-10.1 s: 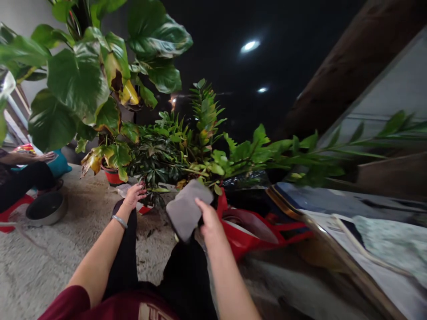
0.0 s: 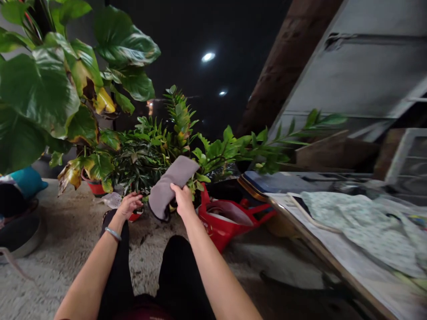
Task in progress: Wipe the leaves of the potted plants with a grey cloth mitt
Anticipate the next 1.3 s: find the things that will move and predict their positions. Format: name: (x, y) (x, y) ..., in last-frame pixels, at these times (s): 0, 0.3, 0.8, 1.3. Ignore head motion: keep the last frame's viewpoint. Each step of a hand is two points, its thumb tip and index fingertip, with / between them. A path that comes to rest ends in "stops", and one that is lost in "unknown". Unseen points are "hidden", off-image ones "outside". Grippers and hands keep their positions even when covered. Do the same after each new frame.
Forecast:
grey cloth mitt: (171, 186) (159, 228) (151, 203) (146, 190)
left hand: (141, 199)/(138, 195) (122, 193)/(120, 192) (135, 200)/(136, 193) (135, 200)/(136, 196)
right hand: (172, 187)/(174, 187) (164, 215)/(166, 215) (155, 193)/(157, 194) (149, 189)/(149, 189)

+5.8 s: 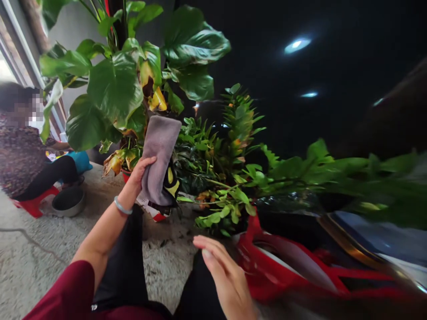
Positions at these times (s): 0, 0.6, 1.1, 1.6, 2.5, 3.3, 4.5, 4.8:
grey cloth mitt: hidden (152, 169) (144, 173) (135, 170) (153, 218) (185, 168) (188, 189) (184, 179)
right hand: (204, 249)/(193, 244) (189, 204)/(196, 195) (190, 188)/(188, 183) (192, 193)/(189, 188) (196, 194)/(193, 190) (206, 197)/(203, 195) (213, 197)/(206, 197) (211, 198)/(205, 196)

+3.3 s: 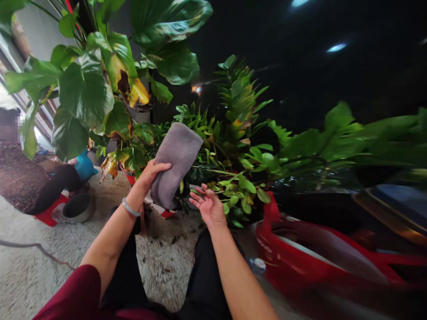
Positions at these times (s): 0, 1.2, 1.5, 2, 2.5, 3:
grey cloth mitt: (175, 164) (182, 185) (174, 175) (183, 195) (175, 214) (171, 221)
left hand: (171, 168)/(171, 162) (184, 185)/(183, 183) (171, 179)/(172, 175) (185, 194)/(186, 189) (176, 209)/(178, 204) (172, 214)/(173, 209)

